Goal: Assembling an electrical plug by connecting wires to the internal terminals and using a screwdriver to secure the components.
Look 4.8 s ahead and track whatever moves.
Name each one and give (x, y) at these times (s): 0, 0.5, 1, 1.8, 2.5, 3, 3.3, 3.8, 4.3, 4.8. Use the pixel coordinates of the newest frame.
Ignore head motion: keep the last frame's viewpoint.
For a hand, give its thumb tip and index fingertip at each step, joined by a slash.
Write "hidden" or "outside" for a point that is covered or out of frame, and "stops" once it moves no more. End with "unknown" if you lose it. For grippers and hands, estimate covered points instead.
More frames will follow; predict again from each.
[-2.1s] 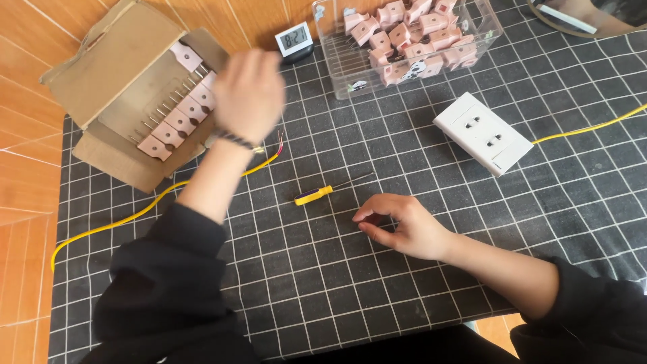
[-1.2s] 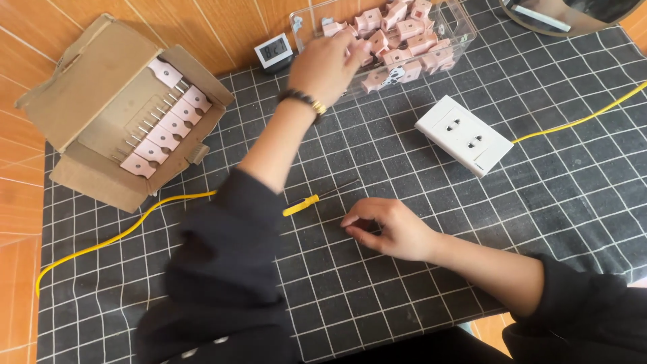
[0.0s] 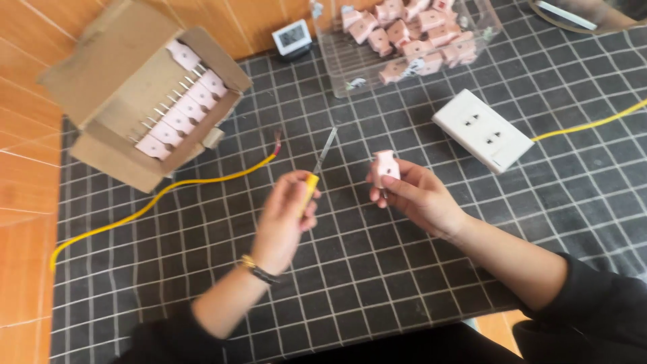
yellow-handled screwdriver: (314, 177) (324, 200) (320, 195) (324, 205) (323, 199) (325, 211) (326, 211) (323, 207) (323, 198) (324, 196)
left hand: (302, 185)/(310, 178) (329, 209)/(332, 196) (319, 203)/(329, 190) (317, 204)/(333, 198) (306, 192)/(322, 190) (328, 218)/(331, 202) (329, 219)/(334, 203) (329, 213)/(334, 197) (319, 203)/(328, 189) (321, 203)/(327, 183)
right hand: (383, 180)/(371, 172) (398, 162)/(367, 154) (398, 167)/(369, 158) (385, 184)/(377, 156) (386, 185)/(380, 159) (409, 169)/(378, 158) (410, 170)/(378, 160) (393, 180)/(380, 155) (387, 179)/(383, 150) (386, 179)/(384, 151)

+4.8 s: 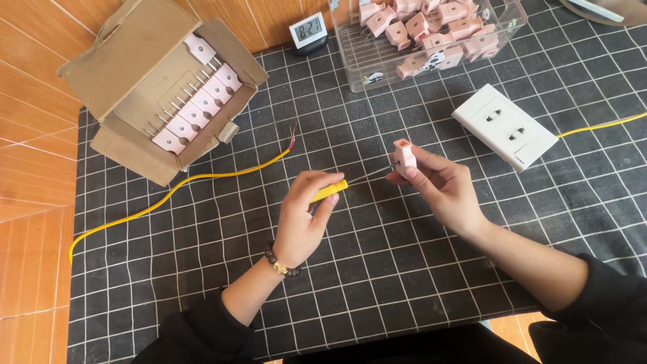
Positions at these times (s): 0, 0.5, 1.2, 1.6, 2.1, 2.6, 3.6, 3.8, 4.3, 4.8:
left hand: (334, 193)/(342, 173) (319, 183)/(327, 167) (330, 188)/(334, 169) (337, 194)/(343, 178) (322, 186)/(330, 174) (326, 189)/(334, 177) (336, 189)/(338, 176) (342, 194)/(339, 176) (339, 195)/(342, 178) (340, 198)/(342, 185)
right hand: (403, 171)/(402, 142) (402, 175)/(399, 146) (402, 175)/(397, 148) (402, 173)/(396, 149) (400, 177)/(394, 152) (399, 176)/(394, 153) (398, 176)/(394, 153) (397, 176)/(393, 153) (399, 175)/(396, 152) (407, 168)/(415, 148)

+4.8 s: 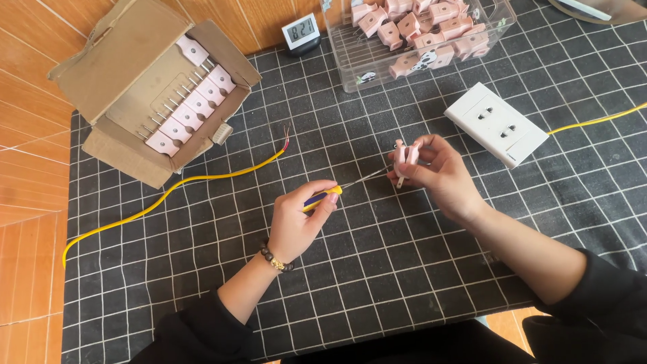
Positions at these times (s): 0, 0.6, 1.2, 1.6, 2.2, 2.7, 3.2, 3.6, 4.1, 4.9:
pink plug housing: (405, 158) (416, 136) (425, 142) stops
metal plug prong: (400, 182) (398, 182) (398, 182) (399, 177) (402, 171) (403, 166) (399, 169) hidden hidden (405, 158)
right hand: (400, 167)/(409, 147) (408, 146)/(412, 127) (404, 175)/(394, 164) (381, 207)/(374, 194) (401, 169)/(399, 150) (393, 170)/(398, 145) (410, 162)/(407, 151) (399, 190)/(392, 186) (396, 178)/(392, 174) (407, 163)/(399, 154)

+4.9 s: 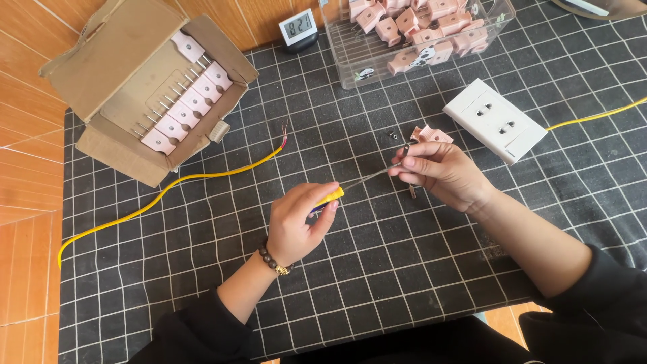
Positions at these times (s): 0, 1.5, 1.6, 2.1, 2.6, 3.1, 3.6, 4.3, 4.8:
metal plug prong: (405, 155) (399, 168) (399, 167) (400, 166) (399, 167) (401, 164) (399, 167) (397, 175) (387, 179)
left hand: (337, 200)/(340, 185) (320, 190)/(334, 188) (336, 197)/(340, 181) (334, 193)/(337, 179) (323, 189)/(334, 186) (341, 198)/(339, 177) (331, 192)/(337, 186) (327, 192)/(336, 188) (317, 189)/(326, 188)
right hand: (407, 159)/(399, 151) (397, 173)/(400, 170) (399, 170)/(402, 168) (398, 168)/(401, 167) (398, 170)/(400, 168) (399, 165)/(401, 164) (398, 168)/(400, 168) (396, 167)/(395, 170) (383, 182)/(387, 181)

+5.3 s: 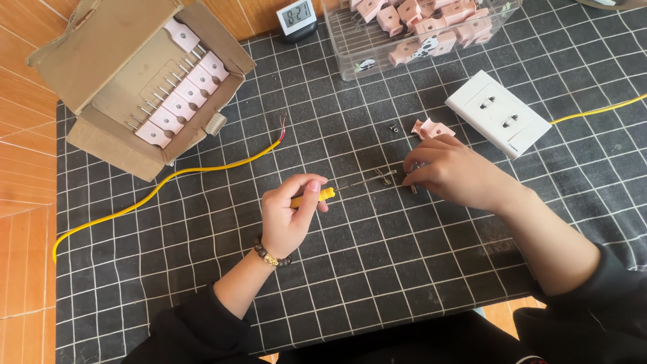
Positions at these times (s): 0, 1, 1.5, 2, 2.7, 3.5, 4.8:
metal plug prong: (413, 184) (404, 159) (403, 161) (420, 163) (431, 169) (404, 162) (399, 171)
left hand: (315, 185)/(325, 184) (317, 185)/(327, 186) (317, 187)/(328, 187) (324, 188)/(332, 183) (337, 199)/(340, 189) (332, 192)/(335, 186) (321, 182)/(329, 177)
right hand: (418, 185)/(408, 184) (409, 152)/(393, 145) (401, 163)/(400, 161) (420, 160)/(409, 153) (433, 166)/(428, 167) (408, 166)/(396, 153) (394, 174)/(390, 166)

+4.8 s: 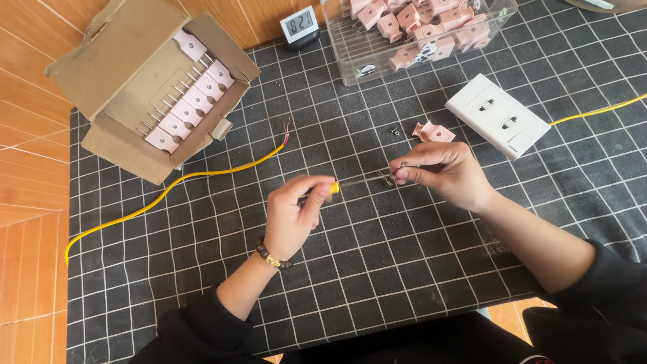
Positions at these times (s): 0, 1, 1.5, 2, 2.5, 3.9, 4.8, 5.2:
yellow-handled screwdriver: (337, 187) (339, 186) (338, 186) (339, 185) (335, 193) (334, 189) (361, 218) (361, 218)
metal plug prong: (398, 171) (403, 164) (403, 165) (403, 164) (398, 176) (396, 172) (415, 142) (412, 146)
left hand: (323, 183)/(331, 178) (337, 192)/(337, 174) (335, 191)/(339, 180) (332, 190)/(339, 179) (320, 182)/(328, 180) (329, 185)/(332, 179) (321, 178)/(323, 168) (337, 182)/(344, 173)
right hand: (394, 174)/(390, 167) (400, 168)/(396, 157) (401, 171)/(397, 159) (401, 171)/(395, 158) (394, 182)/(390, 171) (393, 176)/(388, 167) (408, 145)/(407, 137) (404, 148)/(404, 140)

